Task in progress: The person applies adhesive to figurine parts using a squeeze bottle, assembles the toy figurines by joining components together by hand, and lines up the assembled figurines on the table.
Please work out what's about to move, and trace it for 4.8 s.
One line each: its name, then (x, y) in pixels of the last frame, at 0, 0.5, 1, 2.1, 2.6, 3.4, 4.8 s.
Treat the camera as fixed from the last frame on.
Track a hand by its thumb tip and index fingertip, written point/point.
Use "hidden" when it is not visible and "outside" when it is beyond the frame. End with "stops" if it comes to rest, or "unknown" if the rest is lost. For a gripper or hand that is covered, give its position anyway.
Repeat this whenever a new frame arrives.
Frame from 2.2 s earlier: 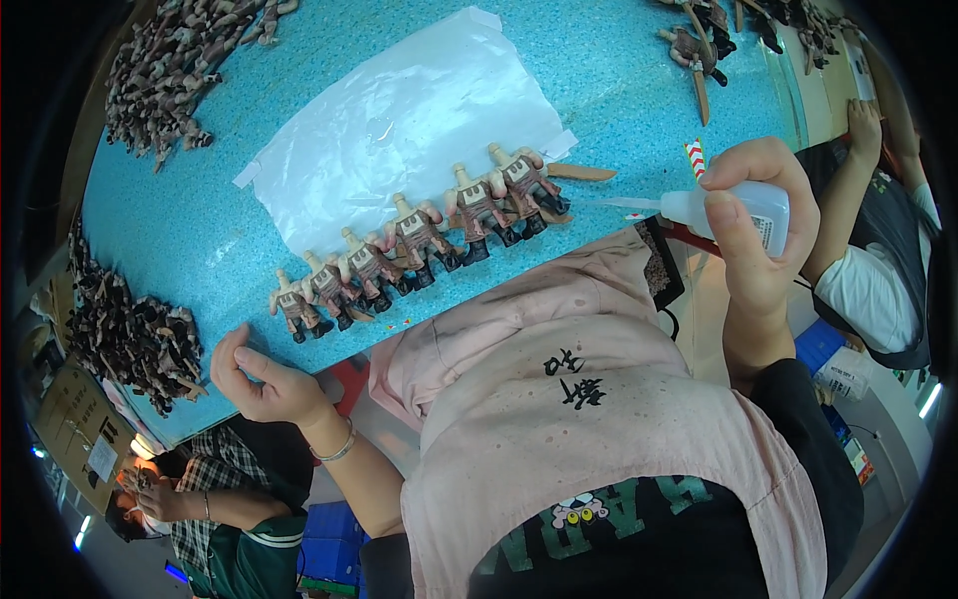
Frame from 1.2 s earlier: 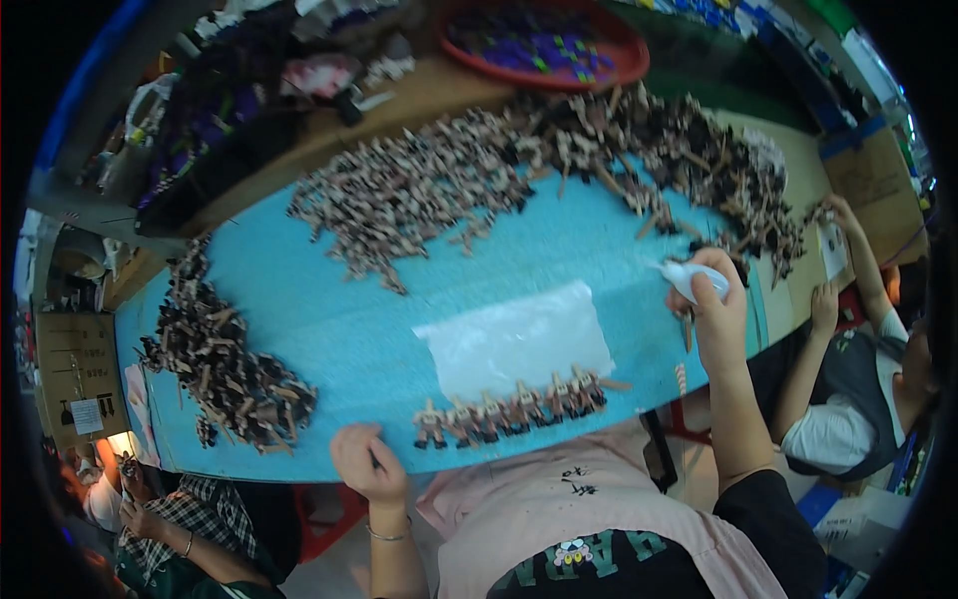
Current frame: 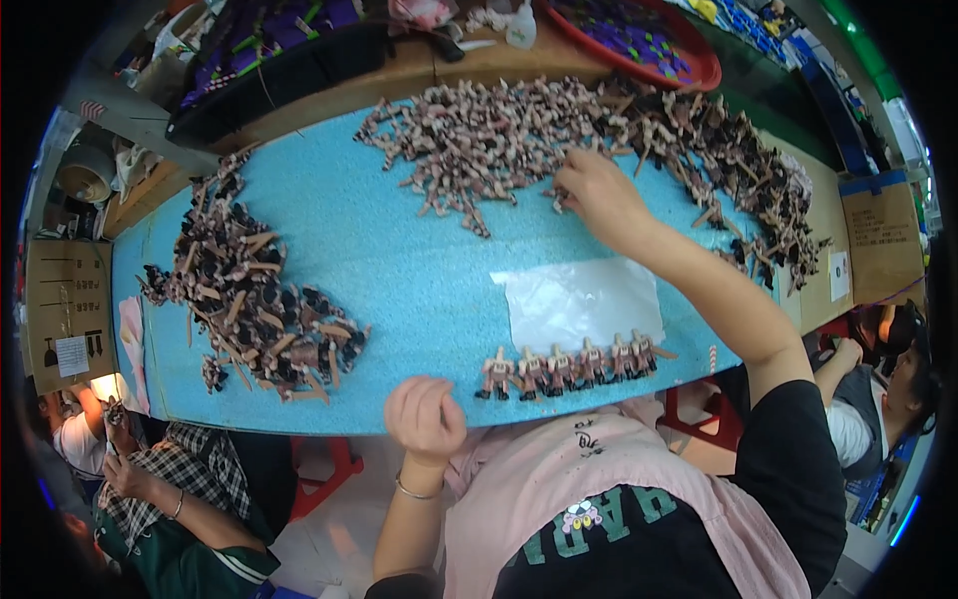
brown toy figurine body: (498, 374) (498, 374) (496, 377) (485, 422) (488, 423) (468, 425) (505, 444)
small figurine limb piece: (560, 193) (613, 284) (627, 288) (497, 437) (499, 438) (471, 408) (502, 465)
left hand: (445, 393)/(447, 386) (431, 383)/(435, 378) (486, 402)/(495, 350) (502, 455)/(482, 409) (499, 455)/(480, 414) (444, 437)/(436, 418) (518, 485)/(511, 438)
right hand: (568, 198)/(565, 187) (609, 290)/(603, 279) (627, 297)/(618, 286) (507, 446)/(496, 427) (506, 445)/(502, 430) (516, 437)/(508, 405) (518, 465)/(507, 416)

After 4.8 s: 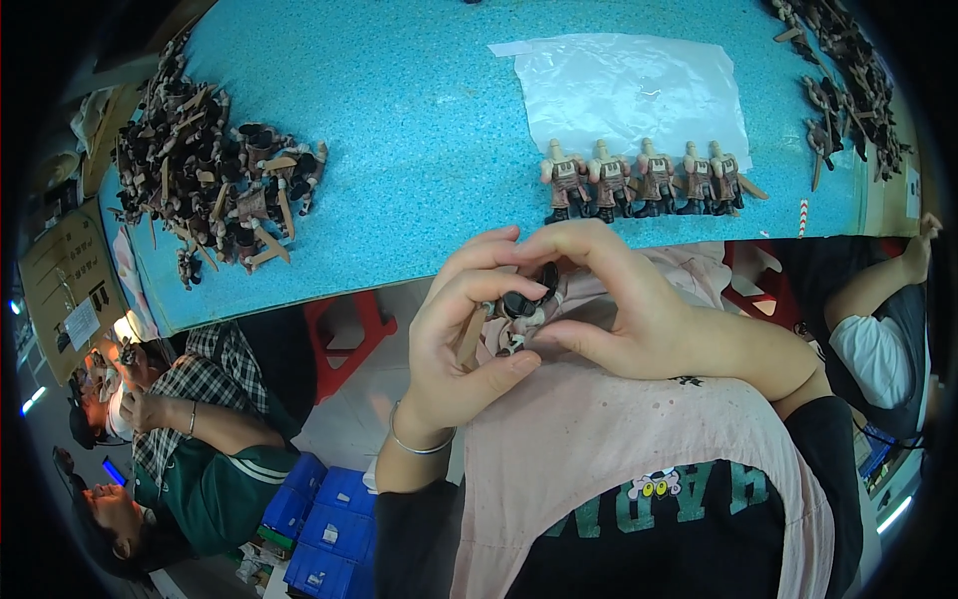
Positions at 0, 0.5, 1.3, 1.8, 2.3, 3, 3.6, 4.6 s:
brown toy figurine body: (521, 298) (519, 281) (349, 203) (257, 168) hidden hidden hidden hidden
brown toy figurine body: (563, 177) (563, 177) (563, 177) (563, 177) (563, 177) (533, 239) (527, 240) (496, 243)
small figurine limb piece: (519, 331) (517, 307) hidden hidden hidden hidden hidden hidden
small figurine limb piece: hidden hidden hidden outside (679, 89) (590, 197) (547, 263) (518, 241)
left hand: (543, 364)/(536, 286) (539, 332)/(518, 274) (378, 215)/(350, 187) (265, 166)/(234, 140) (515, 222)/(512, 151) (543, 282)/(510, 206) (547, 289)/(519, 219) (486, 278)/(460, 245)
right hand: (546, 331)/(527, 250) (550, 304)/(523, 237) outside (533, 11)/outside (679, 94)/(668, 75) (616, 197)/(586, 195) (561, 276)/(547, 245) (567, 252)/(569, 154)

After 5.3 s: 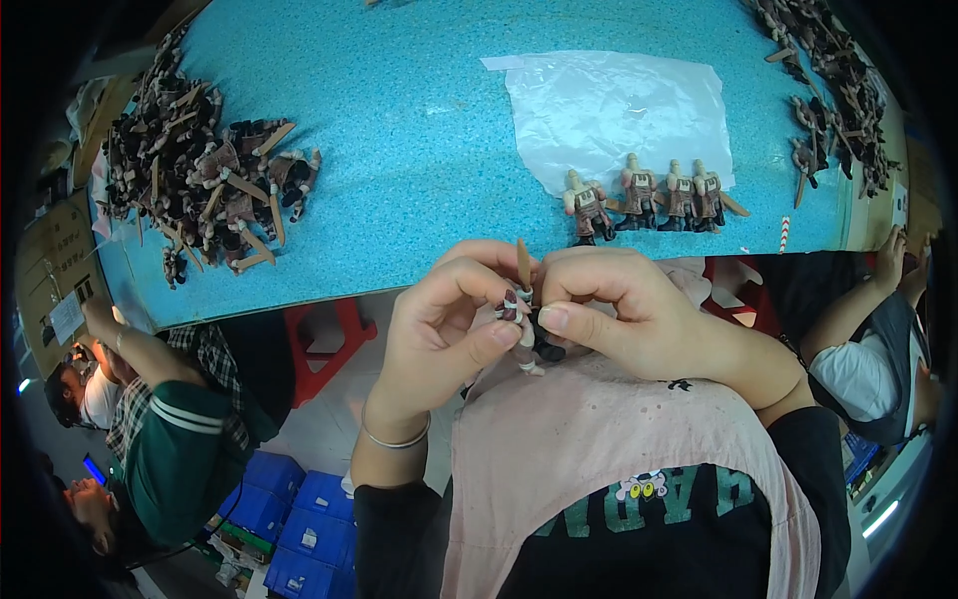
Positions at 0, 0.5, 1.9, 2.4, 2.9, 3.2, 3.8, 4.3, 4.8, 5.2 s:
brown toy figurine body: (530, 314) (516, 295) (343, 254) (207, 267) (188, 269) hidden hidden hidden hidden hidden
brown toy figurine body: (585, 205) (585, 205) (585, 205) (585, 205) (585, 205) (585, 205) (527, 197) (544, 236) (553, 264) (548, 258)
small figurine limb piece: (519, 317) (514, 324) (359, 251) hidden hidden hidden hidden hidden hidden hidden
small figurine limb piece: hidden hidden outside (669, 43) (705, 75) (690, 87) (679, 85) (657, 106) (600, 209) (556, 274)
left hand: (517, 335)/(517, 302) (533, 361)/(526, 274) (376, 267)/(349, 239) (208, 246)/(202, 248) (203, 272)/(176, 271) (546, 249)/(539, 188) (502, 233)/(495, 171) (526, 277)/(519, 208) (550, 293)/(537, 230) (552, 300)/(539, 234)
right hand: (546, 322)/(569, 329) (539, 330)/(537, 261) outside (674, 22)/outside (725, 74)/(699, 60) (700, 97)/(672, 76) (670, 101)/(664, 79) (649, 113)/(648, 97) (618, 215)/(584, 204) (574, 289)/(552, 260)

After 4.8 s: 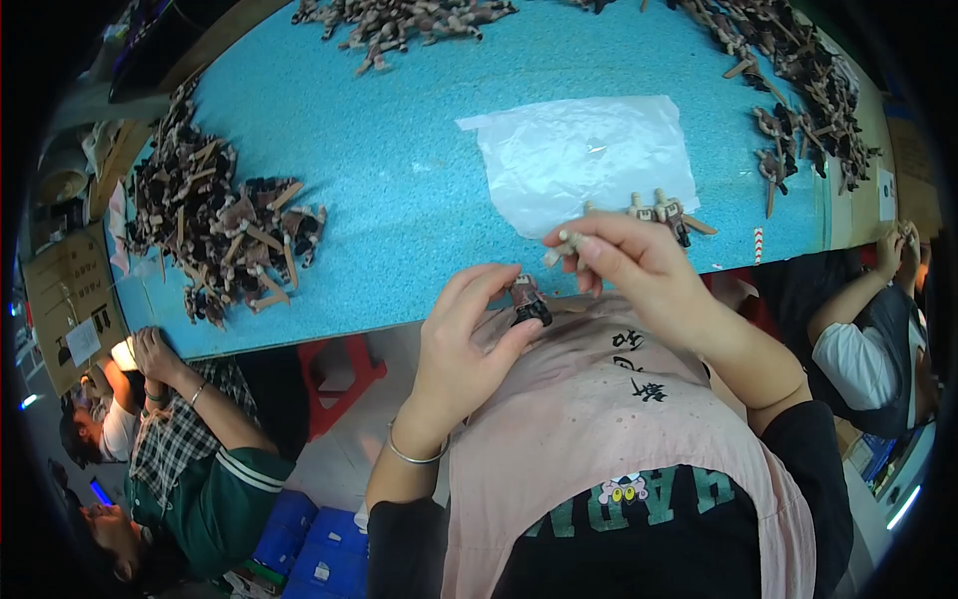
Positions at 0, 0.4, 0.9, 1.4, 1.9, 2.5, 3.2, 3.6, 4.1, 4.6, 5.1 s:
brown toy figurine body: (525, 298) (520, 293) (521, 292) (522, 294) (495, 284) (526, 330) (504, 314) (500, 307) (447, 300) (417, 303) (232, 339)
small figurine limb piece: (563, 247) (532, 307) (535, 306) (535, 306) (493, 266) (515, 330) (506, 336) (506, 333) (466, 309) (442, 311) hidden
small figurine limb piece: hidden hidden hidden hidden hidden hidden hidden hidden hidden outside (613, 30)
left hand: (530, 324)/(513, 269) (533, 330)/(516, 273) (535, 330)/(520, 272) (512, 309)/(516, 278) (478, 305)/(471, 276) (509, 335)/(505, 311) (523, 373)/(518, 300) (529, 366)/(515, 310) (482, 345)/(462, 298) (455, 342)/(437, 295) (263, 320)/(247, 307)
right hand: (578, 250)/(550, 244) (549, 319)/(527, 295) (545, 322)/(532, 292) (545, 322)/(540, 298) (542, 294)/(538, 243) (532, 322)/(545, 334) (530, 344)/(515, 274) (532, 333)/(506, 259) (596, 36)/(588, 20) outside (613, 17)/(595, 16)

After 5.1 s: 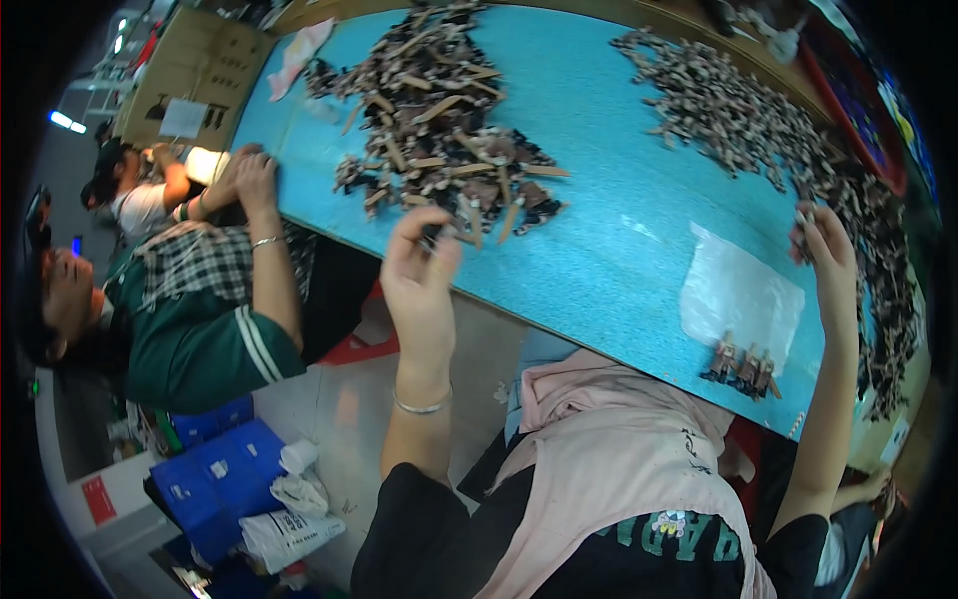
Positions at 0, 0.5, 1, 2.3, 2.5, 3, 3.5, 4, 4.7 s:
brown toy figurine body: (433, 235) (339, 163) hidden hidden hidden hidden hidden hidden hidden
brown toy figurine body: (724, 358) (724, 358) (725, 360) (680, 354) (681, 353) (680, 351) (683, 378) (685, 391) (682, 376)
small figurine limb piece: (804, 228) (798, 290) (764, 303) (676, 371) (672, 373) (670, 361) (671, 361) (667, 389) (664, 395)
left hand: (456, 242)/(442, 220) (357, 158)/(342, 147) (690, 381)/(726, 337) (661, 386)/(677, 333) (657, 374)/(670, 336) (650, 358)/(657, 341) (644, 366)/(646, 351) (672, 402)/(680, 366) (663, 429)/(678, 380)
right hand: (810, 221)/(798, 210) (798, 292)/(796, 268) (759, 306)/(761, 295) (678, 383)/(679, 360) (675, 385)/(677, 364) (686, 379)/(692, 354) (697, 373)/(683, 402) (674, 403)/(679, 407) (666, 407)/(693, 361)

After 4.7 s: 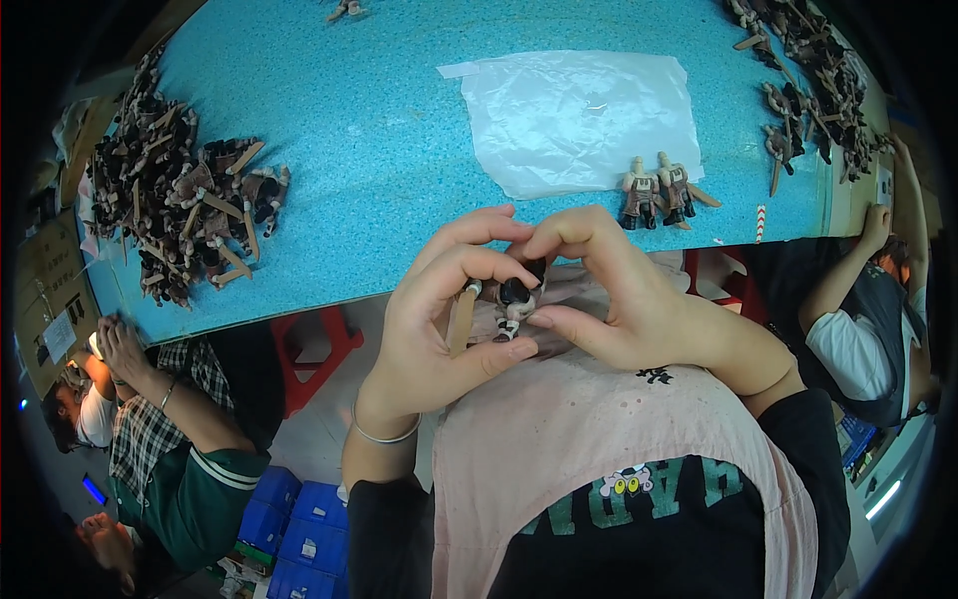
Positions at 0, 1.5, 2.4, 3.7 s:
brown toy figurine body: (512, 289) (149, 303) hidden hidden
brown toy figurine body: (641, 192) (641, 192) (641, 199) (528, 230)
small figurine limb piece: hidden outside (620, 105) (549, 243)
left hand: (540, 359)/(526, 284) (154, 284)/(146, 288) (625, 247)/(651, 175) (550, 272)/(518, 197)
right hand: (540, 320)/(532, 248) outside (621, 109)/(614, 93) (562, 256)/(540, 234)

